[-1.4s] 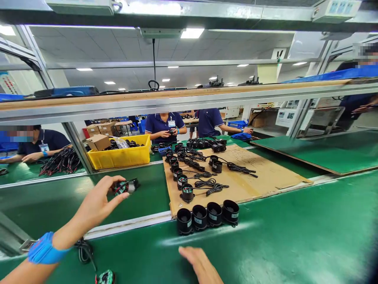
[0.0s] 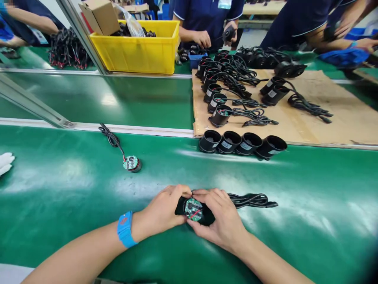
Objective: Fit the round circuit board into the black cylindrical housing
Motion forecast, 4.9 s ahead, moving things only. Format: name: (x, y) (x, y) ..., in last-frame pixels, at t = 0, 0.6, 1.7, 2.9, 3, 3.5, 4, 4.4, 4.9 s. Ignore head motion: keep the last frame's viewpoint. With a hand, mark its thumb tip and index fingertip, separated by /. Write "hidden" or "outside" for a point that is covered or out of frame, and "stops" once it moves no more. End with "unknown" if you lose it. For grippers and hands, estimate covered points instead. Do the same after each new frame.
round green circuit board with black cable: (193, 209) (191, 205) (204, 211) (194, 205) (186, 191) (187, 188) (190, 196) (189, 196) (183, 192)
black cylindrical housing: (209, 142) (209, 142) (189, 207) (190, 205) (184, 192) (186, 188) (188, 195) (188, 197) (184, 194)
left hand: (180, 216)/(190, 196) (206, 168)/(192, 139) (192, 222)/(201, 195) (198, 226)/(199, 188) (193, 218)/(193, 184) (195, 217)/(192, 181) (195, 220)/(194, 183) (195, 222)/(194, 183) (195, 209)/(191, 176)
right hand: (191, 216)/(193, 200) (193, 214)/(191, 197) (201, 224)/(200, 198) (207, 228)/(212, 183) (209, 217)/(211, 182) (220, 203)/(222, 201) (218, 203)/(221, 199) (225, 200)/(218, 194) (225, 201)/(214, 186)

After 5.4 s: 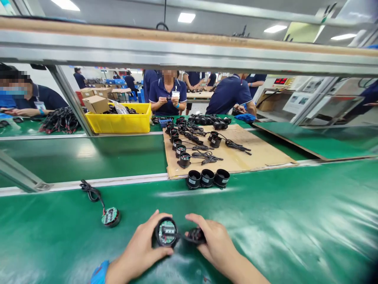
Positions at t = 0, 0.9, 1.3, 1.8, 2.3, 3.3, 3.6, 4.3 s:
round green circuit board with black cable: (167, 232) (170, 236) (172, 239) (173, 246) (173, 246) (168, 241) (168, 237) (168, 238)
black cylindrical housing: (167, 233) (169, 237) (171, 239) (171, 244) (171, 243) (167, 242) (168, 236) (168, 237)
left hand: (173, 253)/(170, 219) (178, 263)/(174, 225) (177, 266)/(174, 231) (177, 264)/(173, 233) (177, 270)/(170, 225) (169, 263)/(171, 228) stops
right hand: (200, 239)/(186, 218) (204, 234)/(193, 222) (203, 240)/(207, 241) (202, 254)/(201, 240) (202, 256)/(195, 233) (195, 254)/(192, 232) stops

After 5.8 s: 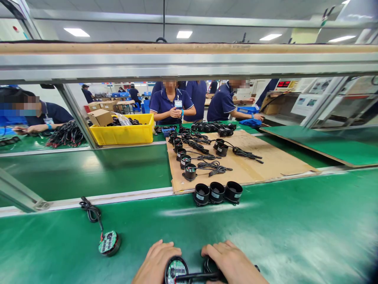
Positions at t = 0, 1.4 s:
left hand: outside/(181, 251) (176, 279)/(179, 254)

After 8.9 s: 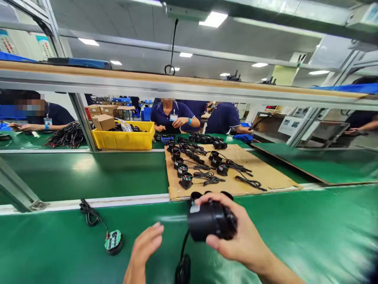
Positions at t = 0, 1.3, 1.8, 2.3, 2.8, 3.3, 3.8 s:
black cylindrical housing: (211, 221) (179, 261) (178, 260) (176, 260) (165, 242) (166, 242) (168, 250)
right hand: (206, 235)/(202, 201) (199, 266)/(188, 237) (198, 270)/(187, 238) (198, 278)/(188, 238) (226, 234)/(200, 207) (217, 238)/(199, 211) (175, 259)/(173, 226)

